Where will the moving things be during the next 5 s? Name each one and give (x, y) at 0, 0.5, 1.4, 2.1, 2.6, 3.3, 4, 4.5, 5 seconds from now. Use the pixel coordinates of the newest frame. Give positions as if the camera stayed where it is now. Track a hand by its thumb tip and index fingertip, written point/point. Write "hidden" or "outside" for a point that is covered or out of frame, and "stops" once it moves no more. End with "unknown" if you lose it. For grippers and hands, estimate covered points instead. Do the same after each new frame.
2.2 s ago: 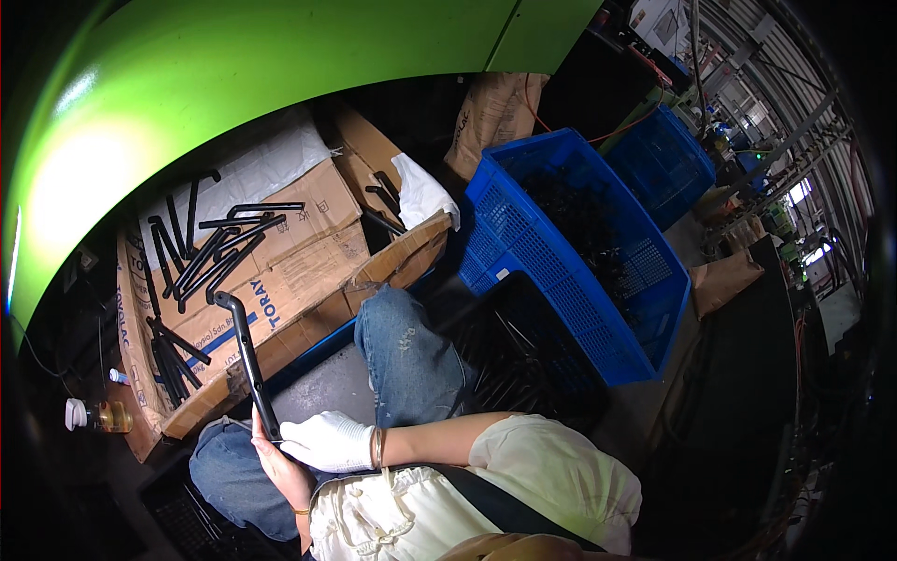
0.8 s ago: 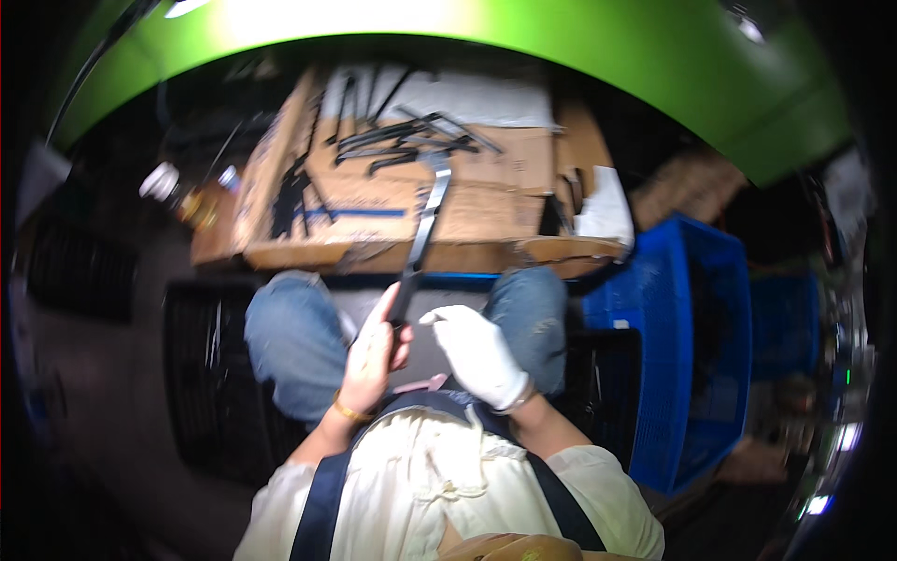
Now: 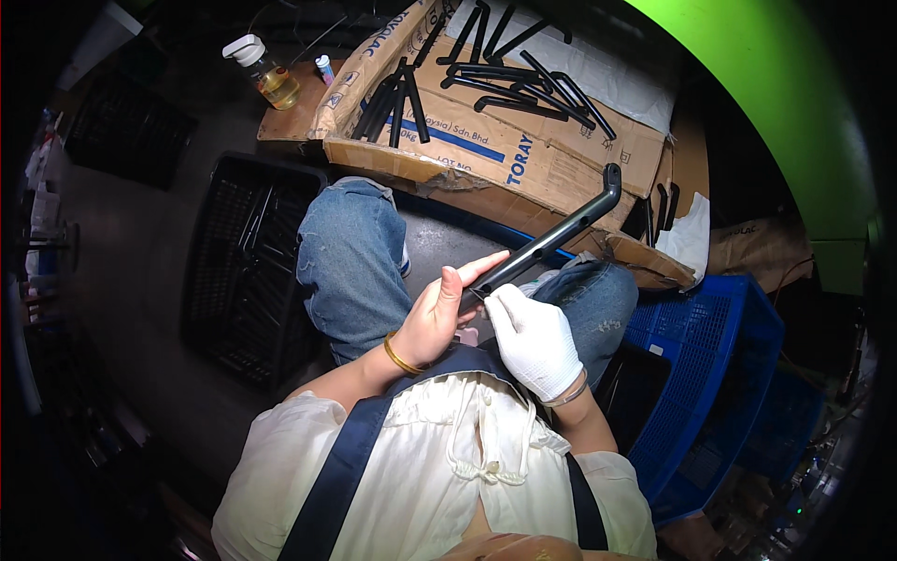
black bent plastic tube: (545, 244) (542, 248) (491, 223) (492, 223) (490, 223) (493, 227) (482, 287) (463, 290) (464, 297)
small dark trimming knife: (481, 297) (478, 304) hidden (456, 314) (456, 314) (454, 311) (478, 299) (495, 292) (475, 304)
left hand: (451, 265)/(503, 261) (450, 266)/(501, 265) (447, 323)/(456, 264) (451, 322)/(455, 260) (450, 322)/(455, 262) (448, 315)/(452, 261) (435, 329)/(450, 290) (464, 293)/(481, 276) (466, 304)/(479, 285)
right hand: (494, 306)/(497, 310) (492, 313)/(491, 314) (521, 294)/(511, 287) (462, 322)/(471, 321) (460, 324)/(466, 323) (459, 322)/(467, 320) (518, 241)/(526, 231) (493, 312)/(492, 299) (484, 314)/(483, 304)

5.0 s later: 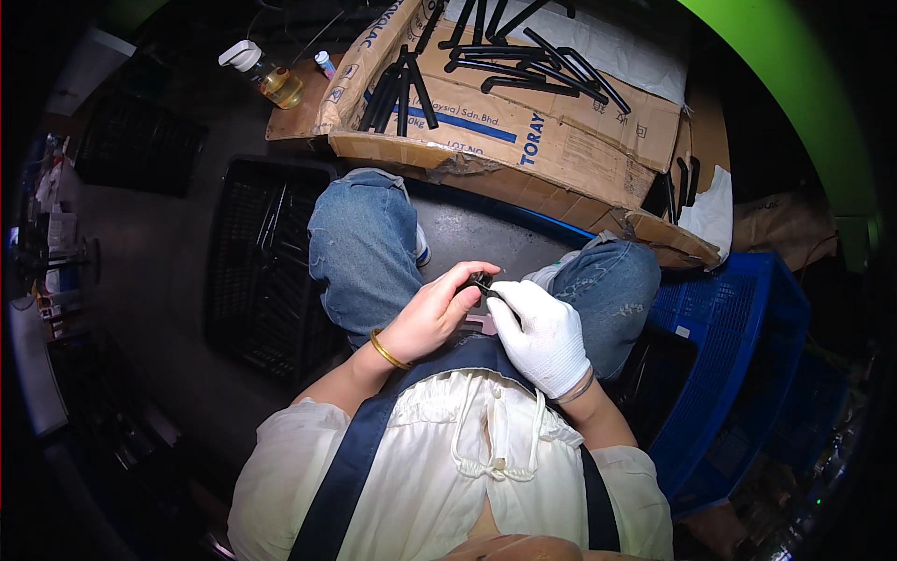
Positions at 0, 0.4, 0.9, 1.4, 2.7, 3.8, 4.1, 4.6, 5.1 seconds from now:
black bent plastic tube: (478, 283) (479, 284) (472, 252) (467, 279) (452, 263) (459, 277) (434, 216) (270, 249) hidden
small dark trimming knife: (488, 290) (489, 291) (532, 270) (517, 283) (514, 265) (505, 333) (541, 324) (592, 310) (634, 298)
left hand: (479, 290)/(494, 270) (477, 290)/(488, 273) (473, 261)/(480, 243) (466, 281)/(480, 283) (448, 321)/(448, 305) (413, 188)/(447, 214) (413, 205)/(445, 206) (289, 259)/(287, 256) (424, 97)/(413, 87)
right hand: (498, 300)/(497, 289) (498, 302)/(499, 294) (502, 275)/(518, 246) (491, 285)/(488, 270) (508, 275)/(511, 277) (476, 344)/(491, 333) (503, 311)/(496, 307) (506, 284)/(501, 285) (649, 273)/(639, 263)

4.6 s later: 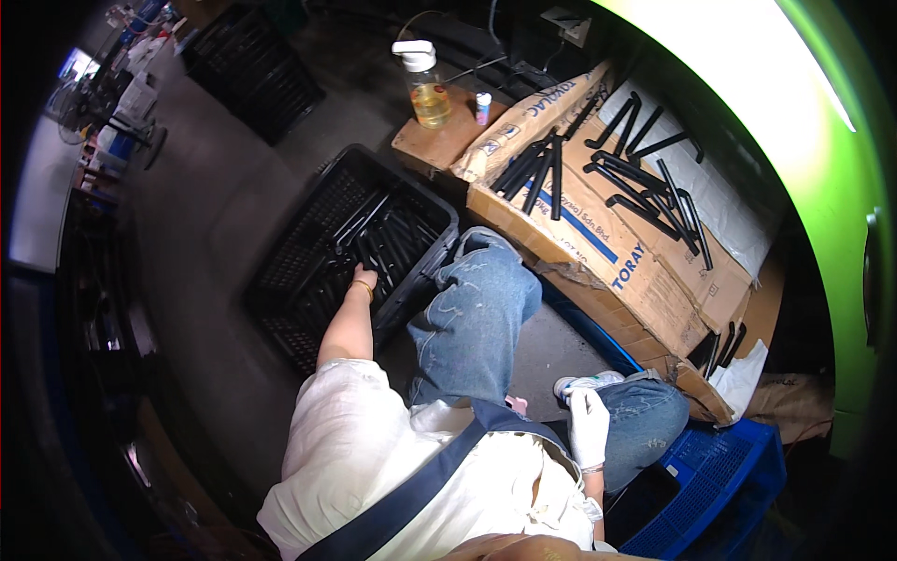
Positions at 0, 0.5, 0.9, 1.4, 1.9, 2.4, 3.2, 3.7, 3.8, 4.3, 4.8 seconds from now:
black bent plastic tube: (556, 178) (556, 178) (554, 168) (655, 259) (637, 313) (625, 307) (625, 306) (629, 316) (626, 316) (622, 321) (618, 332)
small dark trimming knife: (629, 441) (661, 442) (656, 446) (650, 353) (633, 352) (591, 388) (587, 381) (585, 389) (582, 387) (617, 382) (631, 375)
left hand: (372, 266)/(370, 262) (568, 195)/(563, 180) (553, 191)/(541, 185) (606, 267)/(622, 296) (591, 372)/(606, 344) (579, 377)/(597, 334) (578, 376)/(592, 332) (575, 383)/(595, 339) (574, 383)/(593, 339) (584, 378)/(595, 347) (583, 364)/(587, 376)
right hand: (575, 394)/(569, 392) (681, 426)/(677, 415) (676, 430)/(671, 419) (639, 347)/(641, 331) (622, 346)/(618, 341) (590, 392)/(585, 397) (582, 395)/(580, 393) (581, 398)/(578, 400) (579, 398)/(576, 398) (597, 372)/(610, 360) (619, 382)/(619, 369)

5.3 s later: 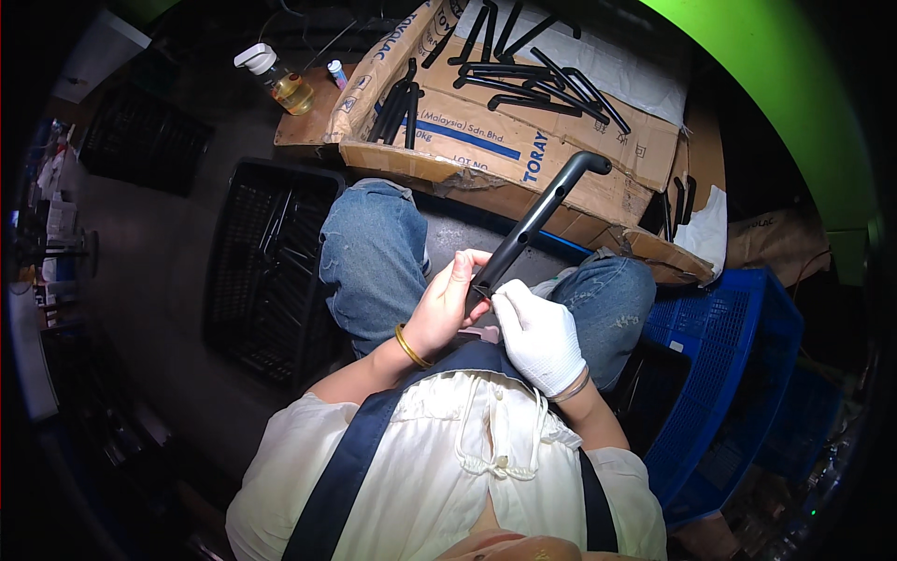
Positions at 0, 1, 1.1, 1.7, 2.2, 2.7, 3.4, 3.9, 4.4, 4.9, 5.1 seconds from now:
black bent plastic tube: (527, 229) (500, 217) (496, 213) (508, 214) (504, 213) (508, 217) (509, 219) (503, 283) (471, 269) (478, 277) (476, 278)
small dark trimming knife: (486, 295) (498, 294) (497, 290) (475, 293) (476, 289) (474, 295) (475, 288) (487, 280) (499, 271) (490, 282) (489, 282)
left hand: (463, 250)/(499, 271) (455, 249)/(490, 269) (454, 247)/(489, 264) (457, 251)/(482, 263) (454, 252)/(482, 263) (456, 253)/(483, 266) (459, 255)/(487, 268) (461, 320)/(467, 319) (475, 267)/(487, 268) (483, 278)/(489, 280) (481, 279)/(484, 281)
right hand: (500, 299)/(501, 302) (503, 303)/(501, 304) (503, 302)/(501, 302) (478, 304)/(485, 300) (474, 302)/(483, 299) (476, 305)/(484, 304) (482, 299)/(485, 299) (567, 226)/(565, 237) (509, 279)/(506, 276) (498, 292)/(500, 285) (498, 293)/(501, 291)

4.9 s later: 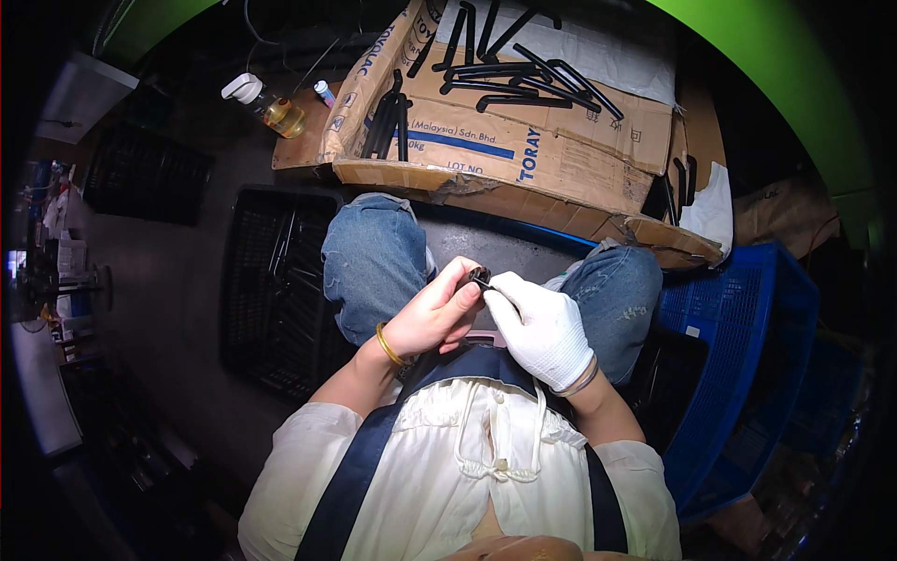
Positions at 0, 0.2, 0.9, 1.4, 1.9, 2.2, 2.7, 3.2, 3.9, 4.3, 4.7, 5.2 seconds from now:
black bent plastic tube: (474, 282) (473, 283) (486, 266) (456, 275) (456, 274) (451, 272) (442, 279) (445, 304) (508, 242) (690, 411) (593, 424) hidden
small dark trimming knife: (485, 286) (485, 286) (514, 271) (466, 296) (466, 298) (466, 297) (519, 260) (496, 270) hidden hidden hidden (634, 302)
left hand: (478, 283)/(485, 284) (476, 284)/(482, 286) (477, 271)/(491, 264) (459, 299)/(459, 296) (463, 304)/(460, 295) (465, 304)/(457, 294) (436, 314)/(442, 309) (363, 226)/(403, 257) (474, 260)/(495, 255) (497, 257)/(511, 260) (539, 255)/(545, 260) (470, 111)/(465, 103)
right hand: (493, 296)/(495, 289) (495, 297)/(498, 294) (484, 277)/(488, 256) (474, 308)/(472, 299) (477, 311)/(477, 309) (474, 310)/(474, 308) (519, 270)/(516, 274) (469, 276)/(477, 271) (501, 305)/(513, 315) (661, 397)/(650, 406) (570, 408)/(566, 419) (633, 303)/(639, 290)

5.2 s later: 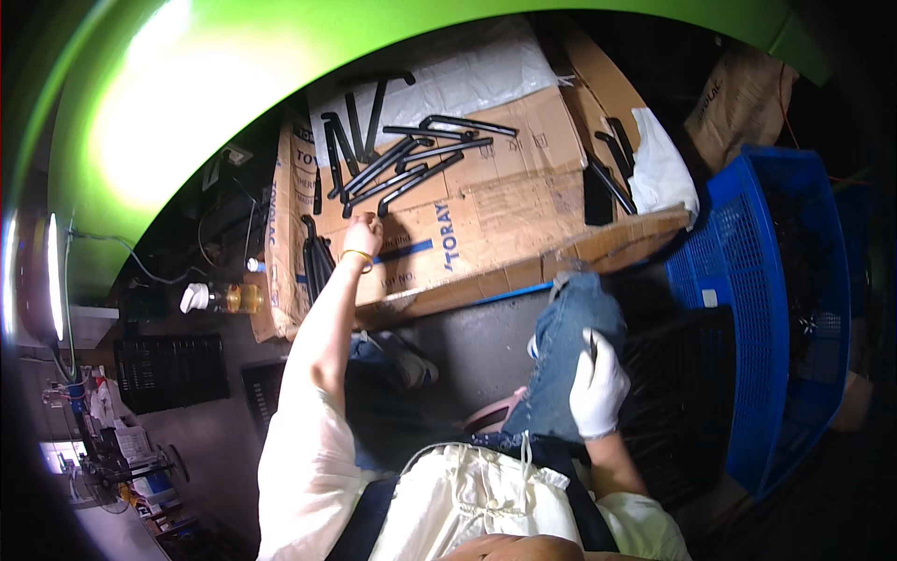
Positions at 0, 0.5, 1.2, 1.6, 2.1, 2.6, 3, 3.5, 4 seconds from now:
black bent plastic tube: (419, 178) (431, 192) (405, 353) (415, 351) (395, 359) (418, 380) (427, 388) (441, 391) (397, 385)
small dark trimming knife: (591, 349) (586, 355) (456, 330) (464, 310) (477, 350) (442, 421) (434, 427) (437, 433) (428, 429)
left hand: (378, 221)/(371, 215) (406, 217)/(399, 213) (374, 320)/(365, 287) (441, 402)/(456, 370) (423, 397)/(438, 358) (404, 396)/(445, 377) (394, 393)/(450, 381) (404, 392)/(461, 387) (382, 396)/(433, 377)
right hand: (590, 351)/(593, 333) (581, 344)/(581, 336) (421, 339)/(432, 328) (433, 322)/(432, 317) (484, 367)/(475, 371) (456, 426)/(462, 423) (447, 431)/(454, 429) (450, 432)/(461, 429) (435, 435)/(443, 432)

